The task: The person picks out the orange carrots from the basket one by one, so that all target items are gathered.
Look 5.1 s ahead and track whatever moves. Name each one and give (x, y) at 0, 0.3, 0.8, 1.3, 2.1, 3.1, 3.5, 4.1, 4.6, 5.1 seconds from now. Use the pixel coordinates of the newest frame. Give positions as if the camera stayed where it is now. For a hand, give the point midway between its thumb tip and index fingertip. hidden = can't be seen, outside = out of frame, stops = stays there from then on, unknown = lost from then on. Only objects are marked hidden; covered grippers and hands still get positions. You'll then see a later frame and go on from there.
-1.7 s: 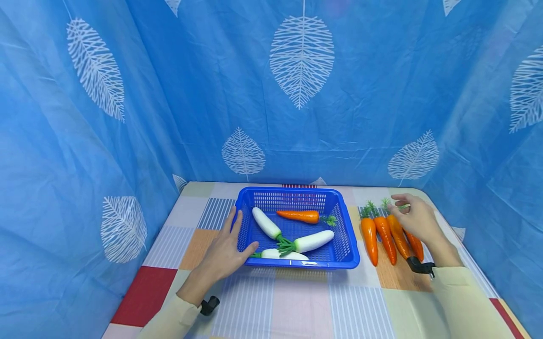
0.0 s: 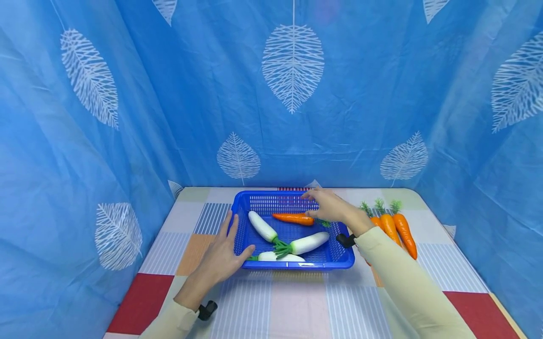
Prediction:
orange carrot: (295, 218) (295, 218) (290, 220) (288, 223) (294, 219) (299, 211) (305, 209) (313, 207) (320, 204) (331, 201)
right hand: (305, 207) (295, 212) (284, 219) (283, 225) (286, 219) (296, 210) (303, 210) (313, 207) (324, 204) (340, 205)

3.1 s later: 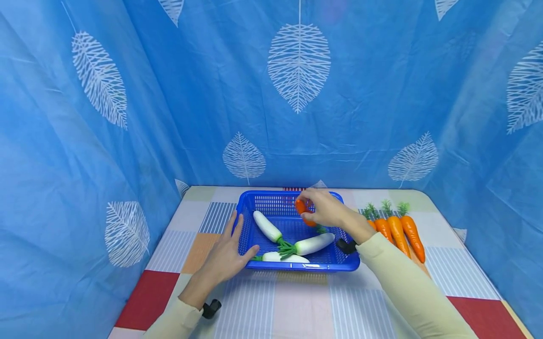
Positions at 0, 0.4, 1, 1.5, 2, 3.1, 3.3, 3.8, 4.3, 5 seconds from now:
orange carrot: (304, 212) (310, 210) (317, 208) (325, 205) (336, 203) (375, 205) (383, 206) (406, 209) (429, 216) (435, 222)
right hand: (301, 210) (308, 211) (318, 208) (329, 205) (345, 206) (383, 207) (391, 208) (416, 212) (442, 221) (451, 228)

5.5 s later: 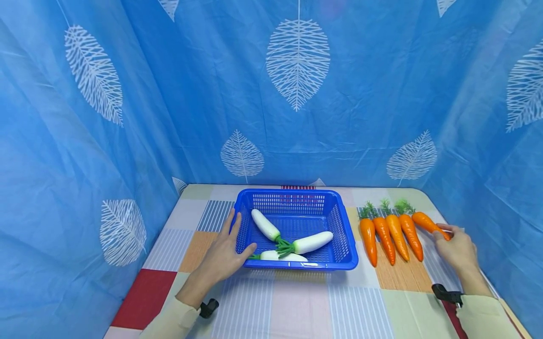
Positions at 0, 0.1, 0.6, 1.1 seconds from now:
right hand: (444, 231) (443, 232) (438, 238) (436, 239)

